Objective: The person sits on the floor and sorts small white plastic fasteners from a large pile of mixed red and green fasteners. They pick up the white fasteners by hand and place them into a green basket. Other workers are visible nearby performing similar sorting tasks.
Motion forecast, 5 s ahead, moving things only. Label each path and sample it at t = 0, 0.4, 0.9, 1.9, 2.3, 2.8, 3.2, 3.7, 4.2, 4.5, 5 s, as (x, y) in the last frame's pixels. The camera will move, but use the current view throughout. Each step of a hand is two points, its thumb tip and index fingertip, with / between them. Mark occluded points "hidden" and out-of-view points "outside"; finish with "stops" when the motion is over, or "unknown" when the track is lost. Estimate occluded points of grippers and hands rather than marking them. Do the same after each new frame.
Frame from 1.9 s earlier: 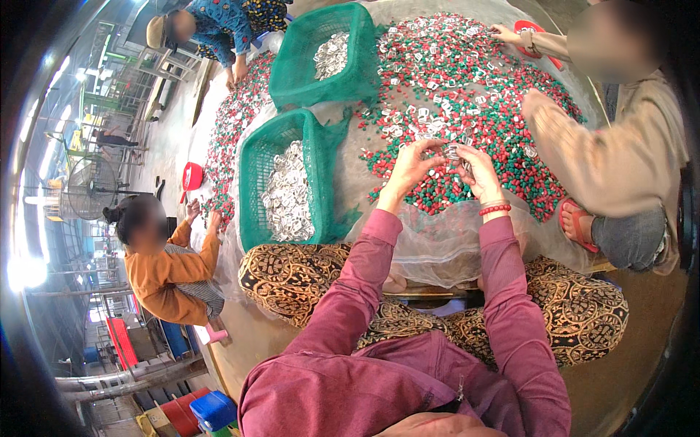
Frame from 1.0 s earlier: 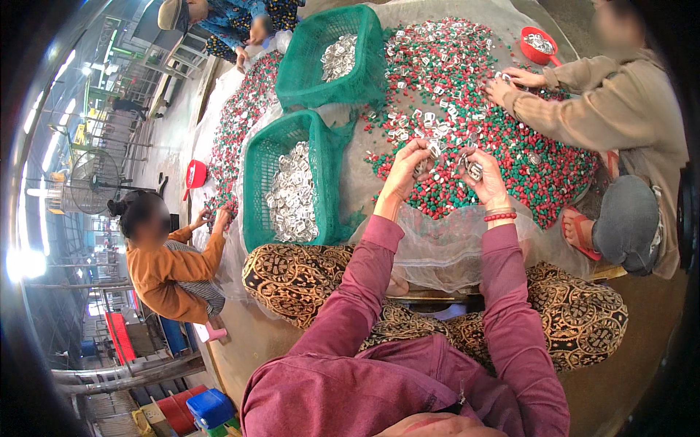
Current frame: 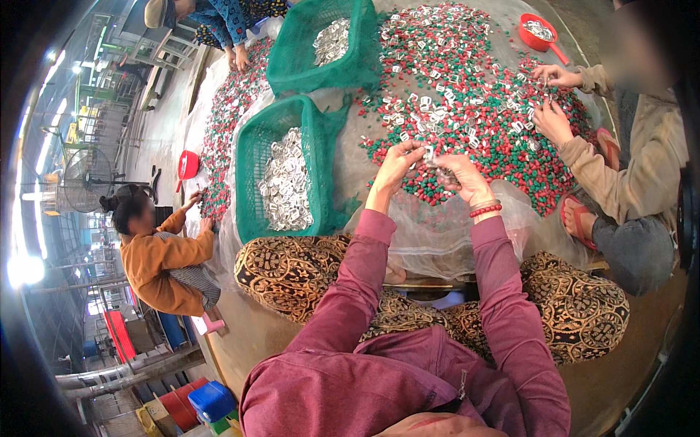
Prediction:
bunch of white fasteners: (428, 157) (428, 151) (410, 150) (304, 162) hidden hidden hidden hidden hidden hidden hidden
bunch of white fasteners: hidden hidden hidden hidden hidden (429, 148) (450, 155) (447, 162) (436, 150) (434, 151) (398, 143)
left hand: (423, 150)/(426, 148) (416, 150)/(419, 144) (409, 146)/(411, 140) (295, 153)/(302, 154) (374, 138)/(366, 130) (432, 154)/(426, 142) (426, 157)/(426, 144) (442, 166)/(436, 153) (432, 149)/(430, 139) (427, 148)/(427, 139) (396, 140)/(402, 128)
right hand: (438, 157)/(435, 164) (441, 143)/(436, 149) (449, 149)/(443, 150) (480, 132)/(479, 124) (477, 151)/(481, 149) (438, 151)/(438, 143) (463, 152)/(458, 148) (455, 149)/(450, 144) (456, 147)/(445, 146) (449, 145)/(444, 145) (477, 143)/(472, 133)

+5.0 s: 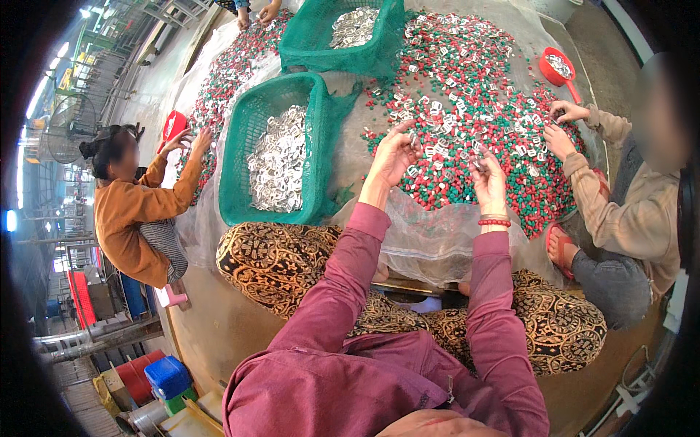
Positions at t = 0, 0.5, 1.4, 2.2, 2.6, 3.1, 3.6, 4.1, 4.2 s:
left hand: (408, 138)/(415, 128) (413, 172)/(400, 168) (443, 171)/(438, 160) (416, 123)/(423, 134) (433, 149)/(421, 146) (437, 156)/(432, 153) (430, 150)/(423, 150) (416, 132)/(421, 137) (428, 139)/(428, 146)
right hand: (484, 158)/(480, 148) (478, 156)/(466, 152) (476, 169)/(476, 162) (458, 177)/(463, 175) (497, 165)/(493, 162) (459, 172)/(463, 170) (501, 158)/(494, 167) (489, 164)/(486, 154) (487, 157)/(484, 151)

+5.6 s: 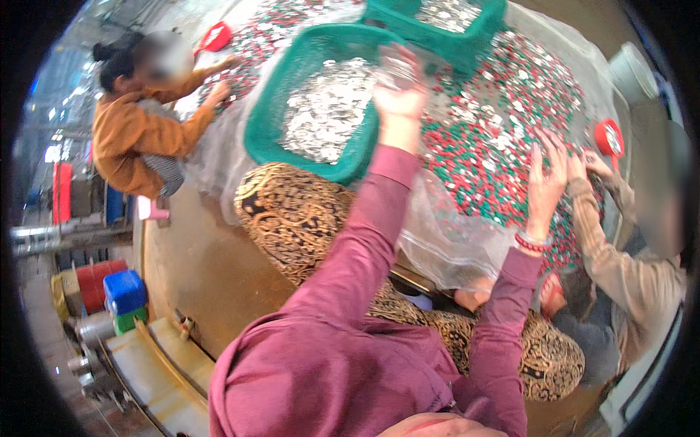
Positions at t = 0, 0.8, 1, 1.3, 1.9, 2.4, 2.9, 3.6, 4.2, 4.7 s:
bunch of white fasteners: hidden hidden hidden hidden (477, 165) (480, 162) (485, 192) (513, 181) (521, 178) (519, 161)
left hand: (379, 69)/(391, 53) (486, 167)/(490, 162) (483, 145)/(487, 143) (488, 146)/(483, 136) (483, 159)/(483, 162) (486, 147)/(489, 154) (481, 199)/(476, 186) (512, 190)/(511, 174) (518, 176)/(515, 170) (520, 157)/(520, 159)
right hand: (537, 147)/(538, 131) (546, 160)/(554, 149) (508, 159)/(521, 144) (488, 177)/(493, 163) (494, 188)/(500, 172) (521, 192)/(519, 184) (496, 199)/(499, 195) (527, 189)/(524, 182) (533, 188)/(535, 177) (540, 192)/(543, 184)

